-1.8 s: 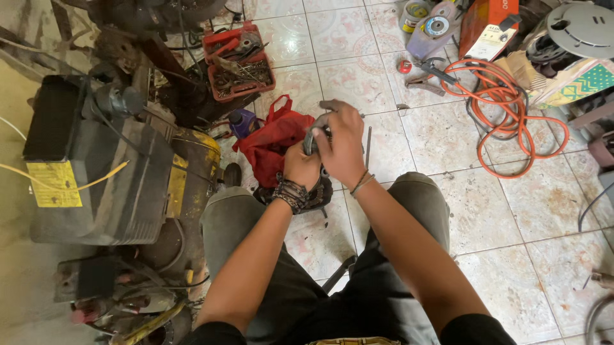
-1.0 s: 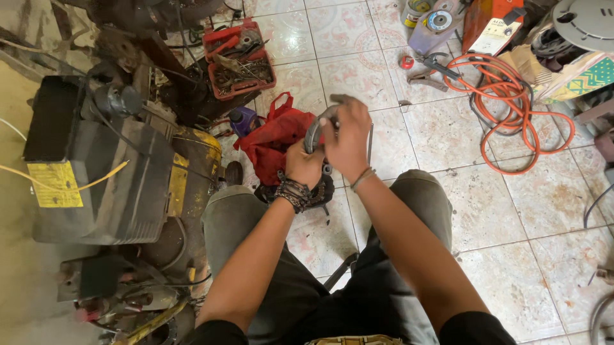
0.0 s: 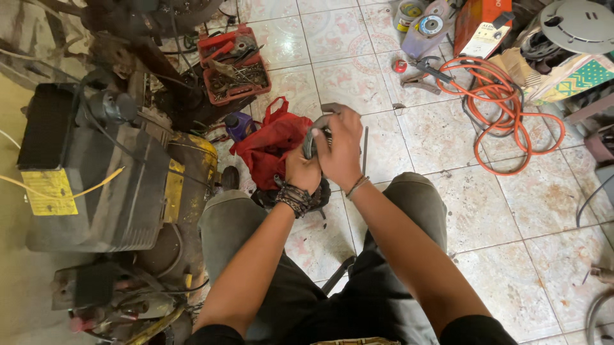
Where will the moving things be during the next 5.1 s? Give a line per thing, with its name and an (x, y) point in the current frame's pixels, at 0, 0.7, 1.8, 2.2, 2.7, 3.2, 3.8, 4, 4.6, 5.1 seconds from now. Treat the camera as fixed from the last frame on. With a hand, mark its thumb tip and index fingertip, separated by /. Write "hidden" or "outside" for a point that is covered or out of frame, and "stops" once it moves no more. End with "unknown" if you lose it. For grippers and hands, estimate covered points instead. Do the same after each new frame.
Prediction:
left hand: (314, 144)/(317, 140) (312, 146)/(307, 138) (317, 149)/(318, 153) (322, 146)/(318, 144) (326, 150)/(323, 154) (314, 146)/(313, 149) (316, 145)/(315, 153) (319, 150)/(319, 157) (317, 150)/(317, 153) (323, 148)/(320, 149)
right hand: (315, 128)/(316, 127) (314, 127)/(314, 130) (321, 122)/(321, 124) (322, 119)/(322, 122) (327, 117)/(326, 120) (324, 118)/(325, 118) (310, 127)/(311, 129) (320, 119)/(322, 120) (317, 121)/(317, 124) (322, 121)/(324, 120)

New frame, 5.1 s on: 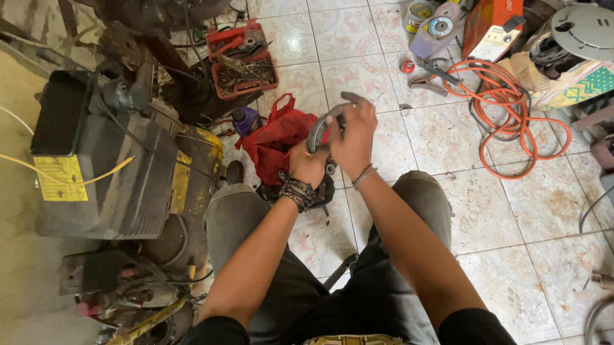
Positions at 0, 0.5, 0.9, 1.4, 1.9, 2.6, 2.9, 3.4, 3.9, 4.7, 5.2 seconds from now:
right hand: (331, 118)/(334, 117) (333, 114)/(335, 117) (327, 119)/(329, 120) (324, 119)/(327, 121) (346, 108)/(348, 110) (331, 118)/(330, 121) (339, 110)/(341, 111) stops

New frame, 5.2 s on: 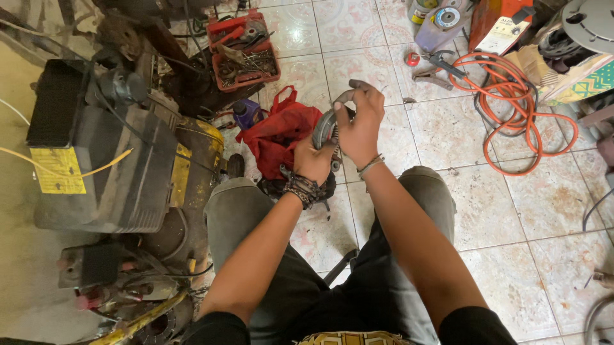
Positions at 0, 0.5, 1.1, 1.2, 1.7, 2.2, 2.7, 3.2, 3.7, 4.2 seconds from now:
left hand: (337, 139)/(332, 143) (336, 141)/(331, 140) (332, 141)/(331, 146) (334, 140)/(330, 142) (333, 139)/(332, 140) (332, 139)/(331, 142) (321, 135)/(322, 139) (329, 138)/(326, 148) stops
right hand: (339, 105)/(342, 103) (340, 103)/(344, 102) (333, 108)/(333, 111) (324, 116)/(326, 117) stops

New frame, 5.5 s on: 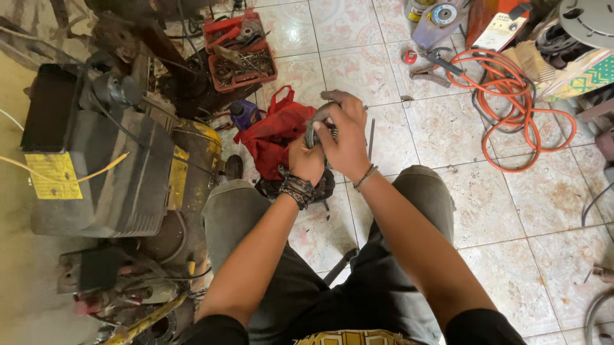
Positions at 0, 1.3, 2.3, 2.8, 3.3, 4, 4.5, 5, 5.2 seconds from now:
right hand: (314, 120)/(316, 123) (322, 120)/(323, 120) (329, 109)/(329, 110) (328, 111)/(331, 111) (332, 107)/(334, 109) (352, 99)/(352, 100) (323, 117)/(323, 119) stops

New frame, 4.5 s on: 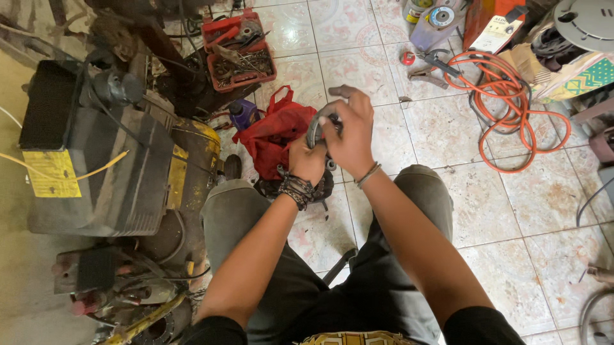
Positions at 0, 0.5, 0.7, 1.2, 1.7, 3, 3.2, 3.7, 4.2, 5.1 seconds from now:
left hand: (321, 140)/(322, 147) (324, 134)/(326, 134) (320, 142)/(325, 151) (324, 142)/(328, 153) (315, 135)/(318, 151) (319, 137)/(318, 141) (323, 141)/(324, 152) (323, 143)/(324, 150) (323, 142)/(311, 152) (322, 144)/(324, 149)

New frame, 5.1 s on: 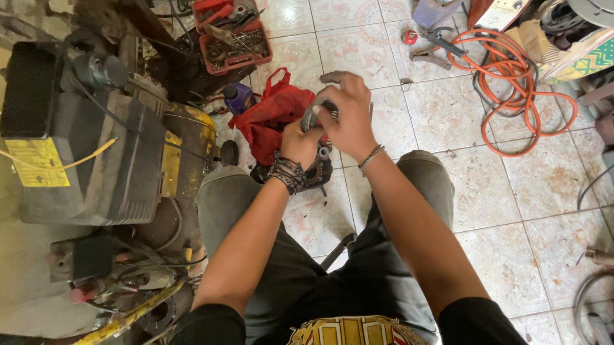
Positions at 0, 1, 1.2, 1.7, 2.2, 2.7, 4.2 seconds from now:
curved grey brake shoe with spring: (310, 114) (314, 112) (315, 110) (322, 110) (319, 109) stops
left hand: (320, 129)/(322, 134) (323, 130)/(324, 137) (322, 129)/(322, 138) (330, 126)/(324, 138) (326, 129)/(326, 135) (324, 129)/(322, 134) (325, 114)/(323, 133)
right hand: (317, 106)/(318, 106) (326, 99)/(331, 95) (334, 92)/(338, 90) (344, 81)/(346, 81) (338, 88)/(341, 87) (333, 93)/(336, 92) (333, 96)/(336, 92)

